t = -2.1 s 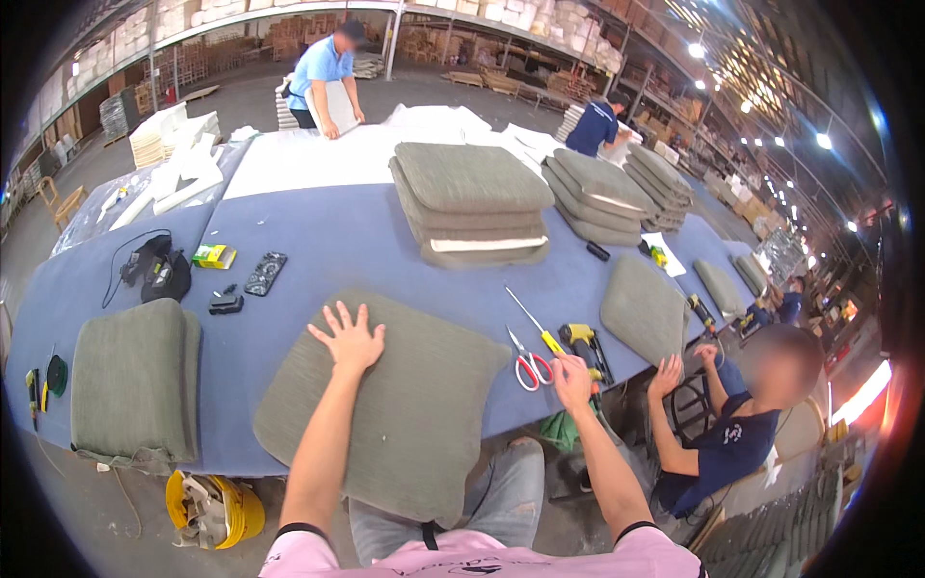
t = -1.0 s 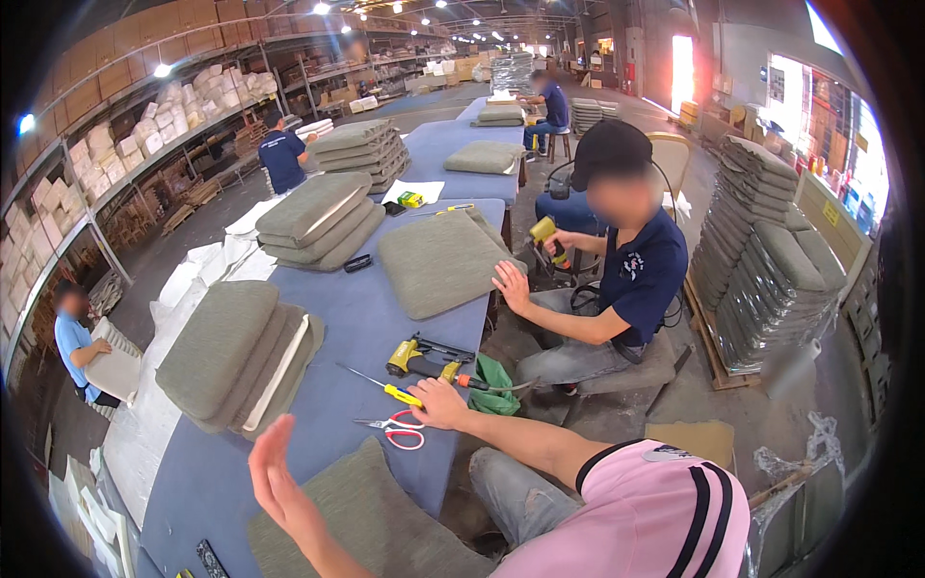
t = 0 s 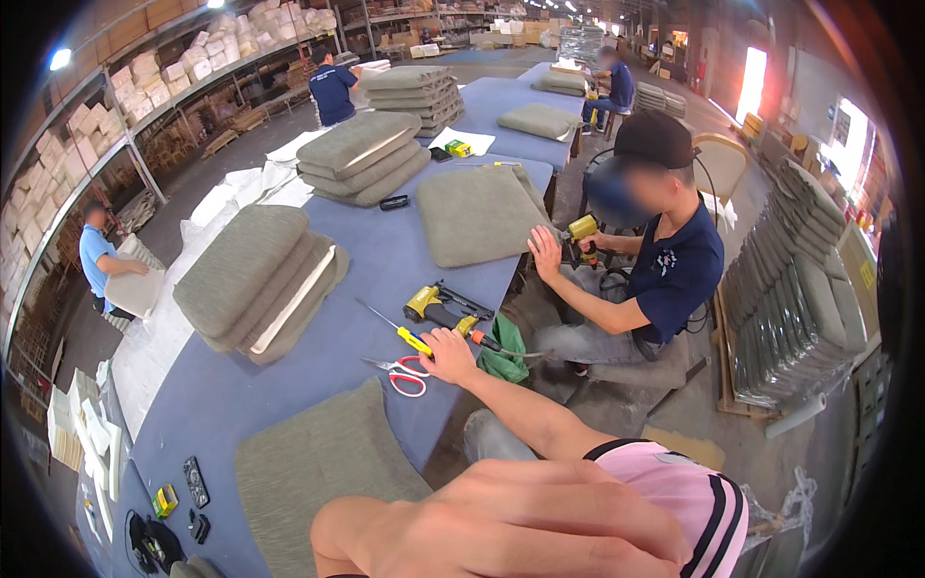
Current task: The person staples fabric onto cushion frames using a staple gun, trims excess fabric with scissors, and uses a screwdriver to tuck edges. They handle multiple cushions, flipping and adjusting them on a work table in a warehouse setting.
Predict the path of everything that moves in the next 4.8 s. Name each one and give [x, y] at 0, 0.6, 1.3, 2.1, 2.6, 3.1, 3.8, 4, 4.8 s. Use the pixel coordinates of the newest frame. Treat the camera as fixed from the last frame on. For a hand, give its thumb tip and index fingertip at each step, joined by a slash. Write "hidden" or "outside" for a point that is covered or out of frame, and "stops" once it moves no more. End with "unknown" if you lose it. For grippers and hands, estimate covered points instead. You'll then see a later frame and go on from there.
long yellow-handled screwdriver: [396, 328] [396, 328] [396, 328] [400, 328] [433, 478] [429, 503] [422, 518] [426, 526] [438, 501]
left hand: outside [620, 486]/[629, 450] [429, 536]/[429, 489] [308, 472]/[283, 454] [267, 479]/[244, 475] stops
right hand: [423, 354]/[424, 337] [426, 353]/[428, 338] [421, 357]/[423, 339] [434, 343]/[432, 329] [480, 484]/[467, 472] [477, 493]/[467, 479] [454, 498]/[480, 513] [470, 509]/[487, 524] [488, 495]/[481, 484]

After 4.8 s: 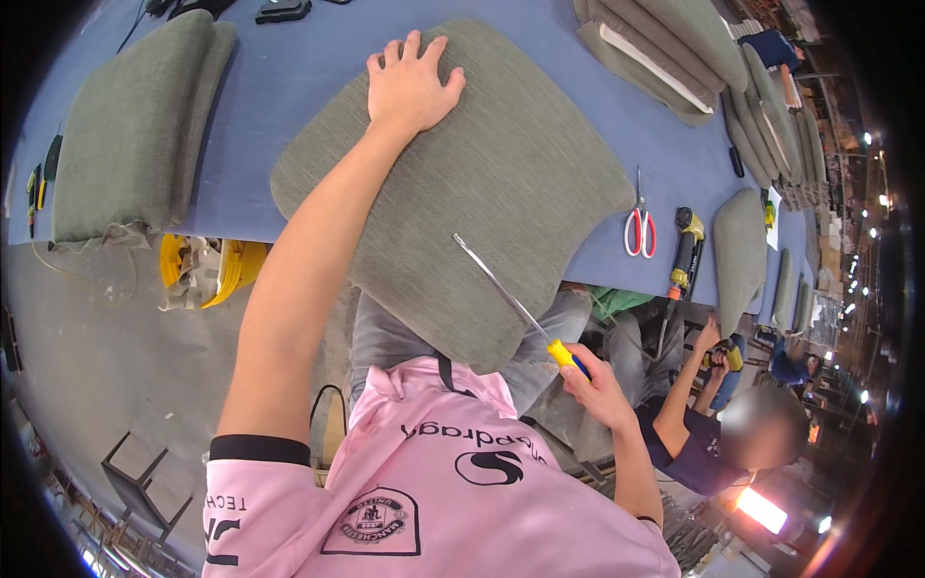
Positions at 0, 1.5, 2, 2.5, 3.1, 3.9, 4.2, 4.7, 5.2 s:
long yellow-handled screwdriver: [529, 316] [528, 341] [592, 251] [602, 248] [572, 243] [576, 255] [570, 240] [645, 319] [639, 223]
right hand: [558, 373]/[556, 354] [569, 370]/[560, 340] [620, 291]/[604, 284] [635, 281]/[608, 294] [588, 294]/[600, 275] [584, 303]/[582, 302] [575, 286]/[591, 278] [632, 348]/[639, 332] [645, 278]/[657, 243]

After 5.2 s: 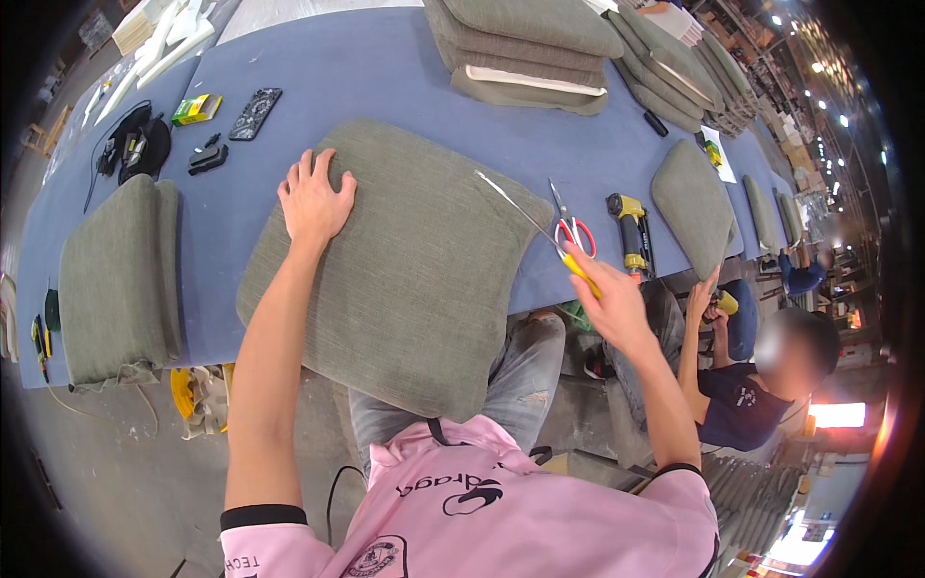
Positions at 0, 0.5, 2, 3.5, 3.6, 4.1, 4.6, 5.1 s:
long yellow-handled screwdriver: [546, 236] [529, 227] [517, 233] [529, 228] [523, 240] [530, 230] [533, 215] [612, 338]
left hand: [344, 177]/[327, 152] [344, 177]/[328, 152] [345, 175]/[328, 151] [346, 178]/[328, 154] [344, 179]/[328, 154] [345, 176]/[328, 151] [359, 317]/[346, 276] [317, 342]/[345, 332]
right hand: [576, 281]/[573, 245] [564, 263]/[554, 237] [539, 271]/[538, 240] [553, 250]/[555, 256] [538, 264]/[546, 268] [543, 248]/[553, 235] [542, 237]/[550, 222] [638, 346]/[636, 342]

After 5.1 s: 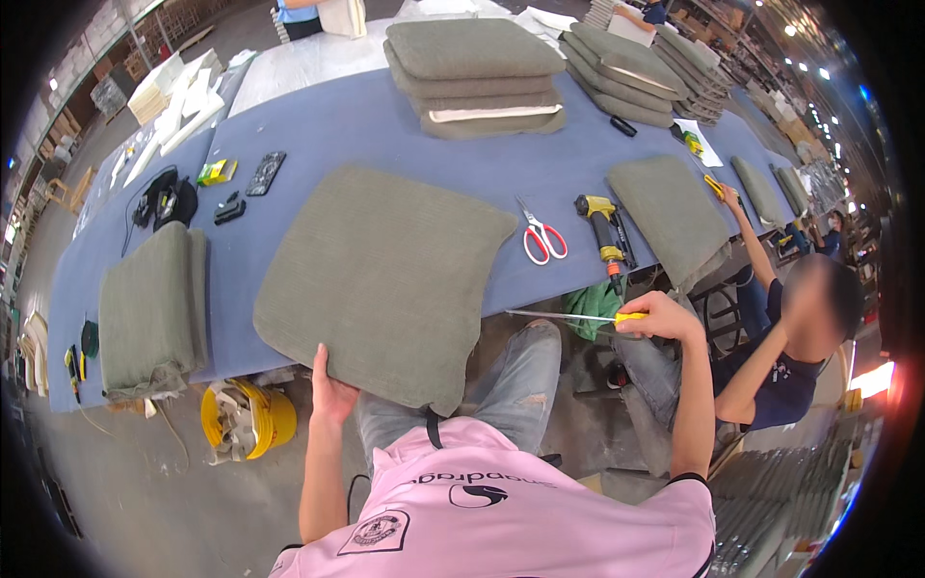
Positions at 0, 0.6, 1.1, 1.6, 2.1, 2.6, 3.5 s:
olive green fabric seat cushion: [384, 283] [391, 224] [495, 294] [414, 254] [426, 285] [425, 287] [379, 199]
long yellow-handled screwdriver: [581, 316] [561, 191] [551, 194] stops
left hand: [322, 349]/[349, 346] [370, 341]/[344, 318] [392, 379]/[359, 336] [297, 252]/[264, 220] [312, 374]/[316, 370] [342, 387]/[355, 407] [180, 343]/[252, 349]
right hand: [620, 327]/[620, 326] [572, 225]/[571, 202] [585, 201]/[556, 202] [557, 180]/[563, 181] [545, 345]/[549, 339] [540, 349]/[516, 352] [414, 168]/[414, 213]

